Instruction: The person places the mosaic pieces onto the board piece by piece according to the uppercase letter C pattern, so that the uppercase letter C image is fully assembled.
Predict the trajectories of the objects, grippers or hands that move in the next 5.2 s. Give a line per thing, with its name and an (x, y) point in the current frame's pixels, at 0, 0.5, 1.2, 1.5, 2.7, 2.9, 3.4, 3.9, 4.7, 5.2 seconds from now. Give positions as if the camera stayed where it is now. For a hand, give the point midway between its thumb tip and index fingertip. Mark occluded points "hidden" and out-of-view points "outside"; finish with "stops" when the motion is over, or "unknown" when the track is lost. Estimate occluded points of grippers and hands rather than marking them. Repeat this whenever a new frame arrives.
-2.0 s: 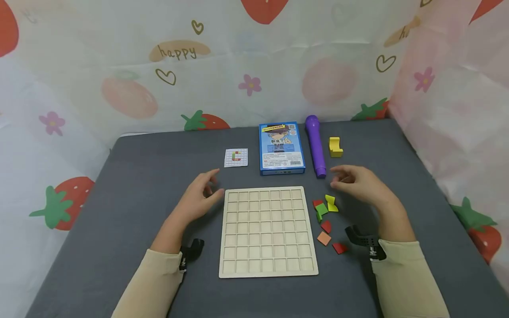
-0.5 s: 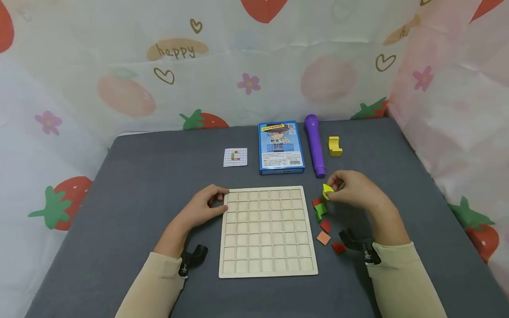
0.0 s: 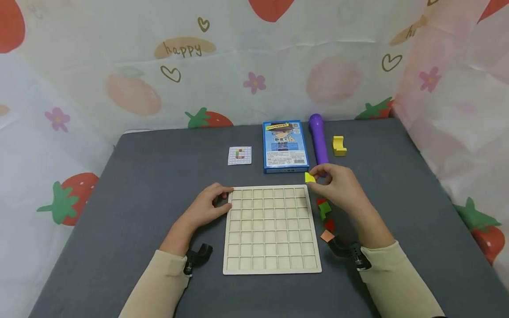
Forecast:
yellow quarter-circle tile: (309, 178) (282, 193) (279, 203) stops
red square tile: (321, 201) (321, 201) (321, 201) (321, 201) (321, 201) (321, 201) (322, 202) (320, 195) (311, 181) (282, 188)
right hand: (302, 179) (277, 194) (273, 201) (274, 201) (313, 190) (314, 192) (315, 200) (315, 194) (306, 181) (280, 188)

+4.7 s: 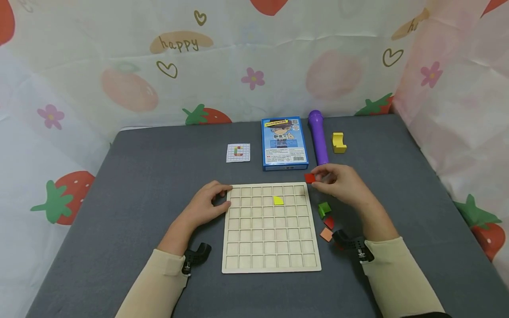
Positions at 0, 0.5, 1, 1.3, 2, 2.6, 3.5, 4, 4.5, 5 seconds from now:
red square tile: (310, 178) (281, 186) (269, 198) stops
yellow quarter-circle tile: (333, 190) (333, 190) (333, 190) (333, 190) (333, 190) (333, 190) (333, 189) (331, 189) (324, 177) (305, 179)
right hand: (305, 179) (279, 186) (267, 195) (264, 197) (267, 193) (295, 179) (322, 188) (325, 188) (319, 176) (302, 180)

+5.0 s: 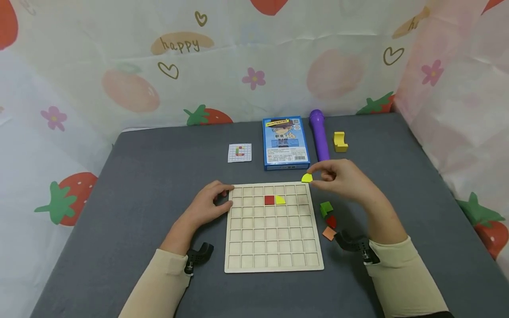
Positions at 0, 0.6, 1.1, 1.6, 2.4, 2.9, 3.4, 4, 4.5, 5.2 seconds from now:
yellow quarter-circle tile: (307, 178) (274, 189) (259, 200) stops
green square tile: (327, 207) (327, 207) (327, 207) (327, 207) (327, 207) (326, 207) (325, 207) (321, 207) (307, 195) (268, 204)
right hand: (304, 179) (271, 188) (256, 197) (256, 199) (266, 193) (296, 189) (314, 204) (314, 203) (303, 193) (267, 200)

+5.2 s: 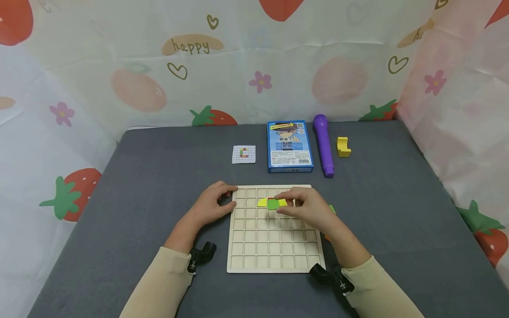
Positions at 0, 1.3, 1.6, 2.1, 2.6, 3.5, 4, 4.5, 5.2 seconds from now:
green square tile: (273, 205) (262, 213) stops
green square tile: (332, 209) (332, 209) (332, 209) (332, 209) (331, 210) (330, 210) (329, 210) (323, 203) (297, 200)
right hand: (271, 202) (260, 209) (261, 210) (263, 207) (281, 204) (323, 203) (324, 205) (318, 200) (295, 199)

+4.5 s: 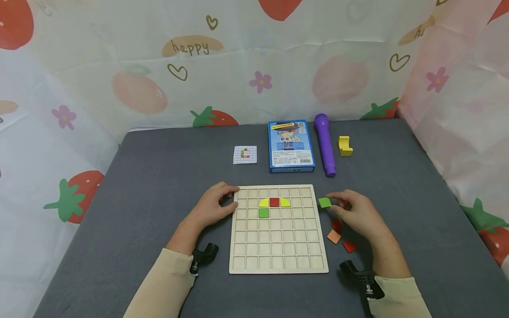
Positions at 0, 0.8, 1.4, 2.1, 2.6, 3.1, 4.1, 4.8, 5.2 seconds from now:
green square tile: (324, 202) (299, 200) (276, 208) (264, 224) stops
right hand: (320, 199) (297, 199) (275, 205) (264, 219) (263, 222) (267, 219) (312, 207) (325, 222) (324, 221)

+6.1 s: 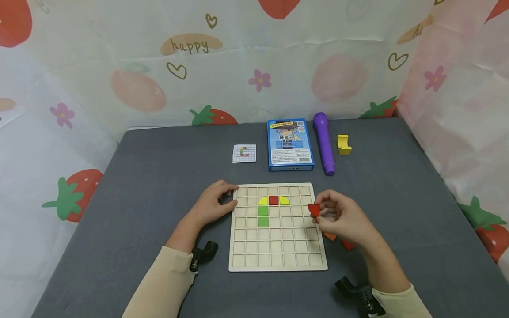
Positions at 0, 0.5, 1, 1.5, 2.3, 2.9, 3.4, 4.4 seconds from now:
red quarter-circle tile: (314, 210) (284, 214) (268, 231) (263, 236) stops
orange square tile: (330, 236) (330, 236) (330, 236) (330, 236) (330, 236) (330, 234) (330, 233) (326, 219)
right hand: (310, 210) (283, 213) (267, 227) (263, 232) (268, 229) (295, 222) (320, 225) (320, 217)

